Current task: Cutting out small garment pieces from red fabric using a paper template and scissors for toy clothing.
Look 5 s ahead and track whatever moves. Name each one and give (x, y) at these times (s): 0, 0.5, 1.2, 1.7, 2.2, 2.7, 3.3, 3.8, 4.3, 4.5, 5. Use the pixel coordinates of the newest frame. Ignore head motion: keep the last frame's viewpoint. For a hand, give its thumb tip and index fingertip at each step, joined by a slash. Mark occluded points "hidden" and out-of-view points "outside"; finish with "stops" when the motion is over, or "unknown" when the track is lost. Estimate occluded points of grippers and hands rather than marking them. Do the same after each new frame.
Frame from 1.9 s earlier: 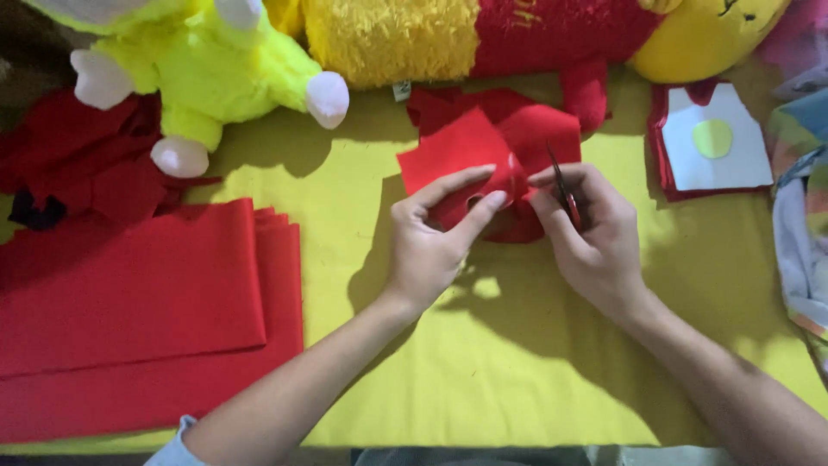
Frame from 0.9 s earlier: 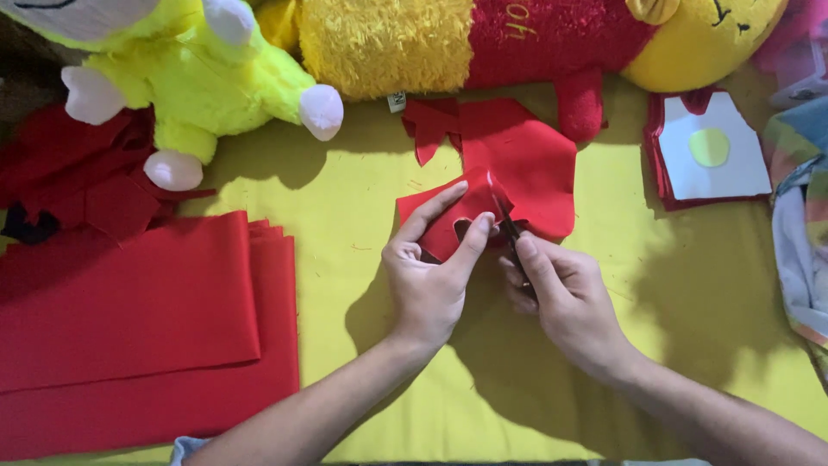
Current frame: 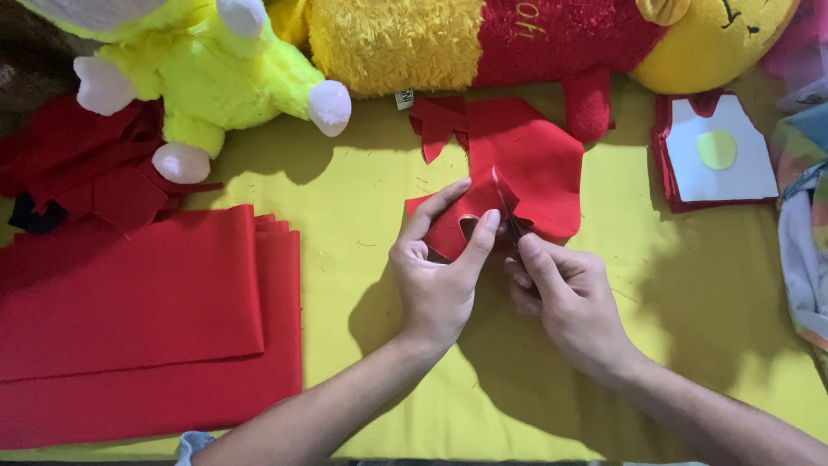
thread snips with red and green handles: (514, 227) (517, 227) (518, 228) (520, 229) (525, 231) (532, 225) (534, 221) (537, 221) (511, 239) (503, 257) (531, 251)
single red fabric vest piece: (459, 214) (465, 214) (471, 217) (473, 218) (478, 219) (483, 220) (487, 227) (490, 230) (437, 194) (441, 195) (478, 227)
left hand: (501, 218)/(469, 185) (503, 217)/(470, 181) (509, 223)/(474, 181) (504, 224)/(473, 177) (509, 226)/(476, 182) (518, 232)/(483, 184) (525, 240)/(490, 192) (530, 244)/(498, 197) (443, 200)/(427, 160) (456, 198)/(436, 161) (499, 231)/(482, 195)
right hand: (527, 239)/(523, 285) (530, 238)/(523, 283) (527, 237)/(518, 285) (531, 235)/(515, 277) (536, 234)/(523, 284) (540, 233)/(516, 272) (545, 237)/(523, 271) (547, 234)/(528, 278) (507, 250)/(500, 274) (499, 262)/(492, 257) (546, 243)/(536, 287)

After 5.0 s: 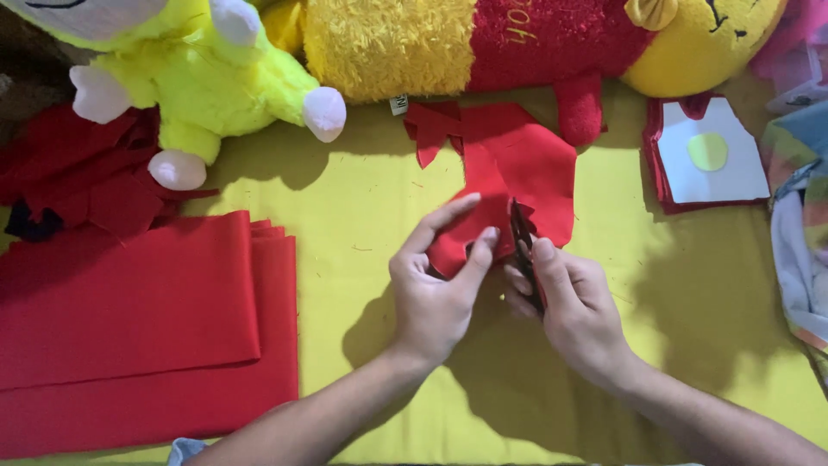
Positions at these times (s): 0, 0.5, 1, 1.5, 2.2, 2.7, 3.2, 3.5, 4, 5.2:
thread snips with red and green handles: (525, 254) (523, 242) (525, 231) (468, 304) (483, 299) stops
single red fabric vest piece: (472, 230) (474, 227) (477, 228) (446, 223) (499, 234) (654, 270) (697, 280) (697, 280) (697, 280) (690, 182)
white paper vest template: (710, 154) (710, 154) (710, 154) (710, 154) (710, 154) (710, 154) (710, 154) (725, 147) (745, 153) (502, 241)
small light green oval piece: (706, 151) (706, 151) (706, 151) (706, 151) (706, 151) (706, 151) (706, 151) (721, 153) (748, 172) hidden
left hand: (493, 234)/(476, 198) (501, 237)/(479, 200) (503, 240)/(481, 200) (425, 225)/(432, 214) (463, 241)/(462, 154) (629, 255)/(650, 208) (702, 184)/(716, 167) (720, 206)/(724, 178) (731, 168)/(758, 166) (674, 176)/(654, 116)
right hand: (540, 245)/(531, 290) (534, 235)/(525, 287) (532, 234)/(527, 282) (488, 290)/(493, 297) (524, 255)/(536, 218) (670, 281)/(664, 276) (752, 192)/(749, 137) (754, 185)/(747, 163) (800, 188)/(782, 184) (703, 156)/(740, 110)

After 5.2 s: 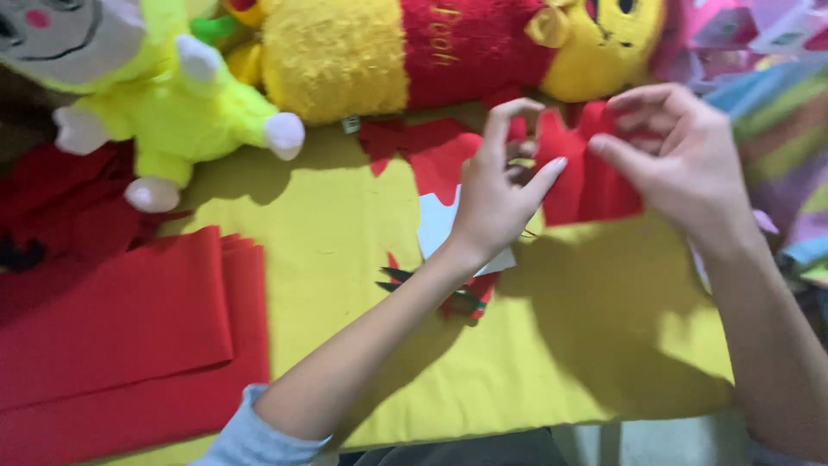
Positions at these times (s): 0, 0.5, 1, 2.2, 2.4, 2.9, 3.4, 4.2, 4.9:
single red fabric vest piece: (586, 168) (618, 152) (617, 149) hidden hidden hidden hidden hidden hidden
stack of red fabric vest pieces: (645, 141) (645, 141) (645, 141) (645, 141) (645, 141) (645, 141) (645, 141) (638, 150) (659, 124)
left hand: (565, 163)/(540, 116) (597, 152)/(597, 139) (621, 161)/(603, 120) (616, 190)/(592, 135) (616, 192)/(591, 137) (632, 194)/(595, 123) (607, 192)/(581, 137) (595, 145)/(568, 101) (618, 130)/(586, 98)
right hand: (588, 146)/(611, 107) (642, 113)/(645, 108) (643, 111)/(645, 109) (628, 123)/(621, 107) (626, 125)/(619, 109) (662, 101)/(652, 84) (613, 125)/(606, 111) (608, 117)/(623, 107) (636, 101)/(639, 84)

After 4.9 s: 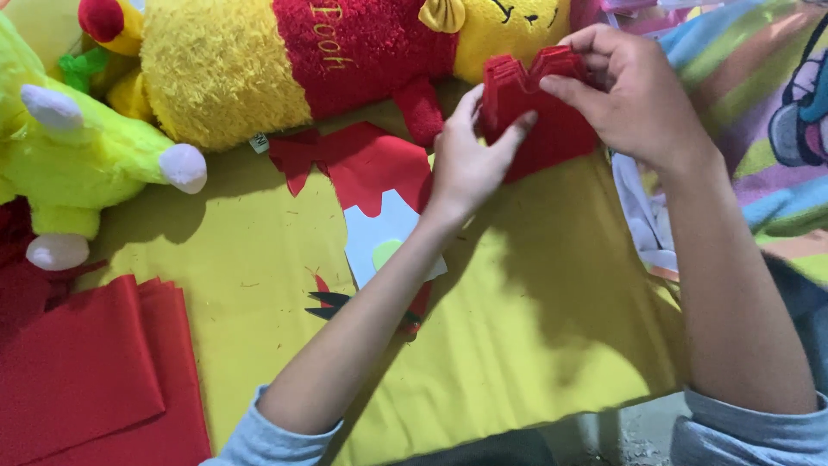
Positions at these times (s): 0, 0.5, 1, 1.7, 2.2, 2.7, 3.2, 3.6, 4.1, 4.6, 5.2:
stack of red fabric vest pieces: (541, 116) (510, 129) (502, 115) (502, 141) (504, 140) (491, 140) (508, 123) (512, 110) (481, 103) (495, 131) (497, 140)
left hand: (532, 114)/(501, 82) (501, 134)/(500, 113) (496, 134)/(499, 104) (506, 133)/(512, 99) (505, 123)/(504, 117) (477, 101)/(484, 122) (504, 124)/(506, 117) (505, 125)/(485, 92) (440, 94)/(461, 103) (478, 106)/(490, 91) (499, 135)/(499, 135)
right hand: (543, 81)/(545, 63) (520, 118)/(541, 91) (500, 113)/(519, 79) (518, 99)/(536, 46) (520, 108)/(518, 88) (496, 125)/(506, 105) (516, 115)/(525, 99) (539, 97)/(535, 90) (483, 175)/(461, 133) (517, 111)/(526, 94) (515, 127)/(525, 88)

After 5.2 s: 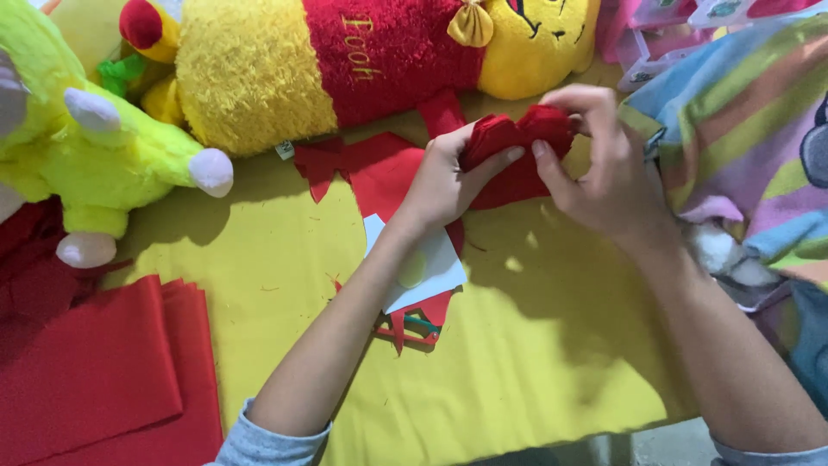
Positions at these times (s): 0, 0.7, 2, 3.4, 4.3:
stack of red fabric vest pieces: (520, 155) (520, 140) (550, 144) (538, 146) (552, 146)
left hand: (519, 150)/(519, 149) (517, 140)/(522, 113) (526, 169)/(506, 114) (547, 195)/(524, 138) (439, 246)/(425, 198)
right hand: (536, 142)/(547, 104) (533, 136)/(561, 77) (562, 122)/(574, 126) (552, 140)/(545, 102) (493, 171)/(499, 122)

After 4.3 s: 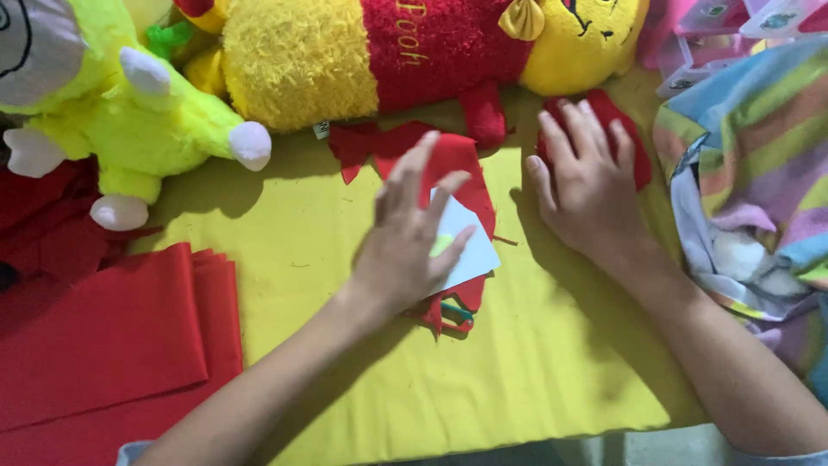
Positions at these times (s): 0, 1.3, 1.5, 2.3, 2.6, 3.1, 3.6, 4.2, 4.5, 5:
thread snips with red and green handles: (446, 315) (418, 290) (462, 240) (383, 312) stops
white paper vest template: (463, 243) (401, 225) (402, 224) (406, 222) (405, 237) (388, 239) (383, 270) (284, 297) stops
small light green oval piece: (441, 245) (441, 245) (441, 245) (372, 270) (386, 279) (418, 273) (447, 247) (482, 214) hidden hidden
irregular red fabric remnant: (450, 166) (450, 166) (450, 166) (450, 166) (450, 166) (450, 166) (450, 166) (432, 193) (413, 188) (404, 201)
left hand: (474, 231)/(465, 182) (380, 204)/(382, 196) (372, 194)/(376, 179) (407, 228)/(400, 179) (372, 201)/(395, 183) (374, 206)/(392, 183) (409, 272)/(399, 219) (404, 222)/(408, 193) (374, 189)/(382, 169) (370, 193)/(369, 210)
right hand: (533, 161)/(542, 113) (453, 289)/(442, 286) (488, 234)/(469, 245) (387, 305)/(369, 266) (380, 323)/(389, 295) (397, 293)/(393, 279) (461, 207)/(483, 194) (483, 171)/(465, 161) (434, 232)/(427, 236) (437, 238)/(441, 200)

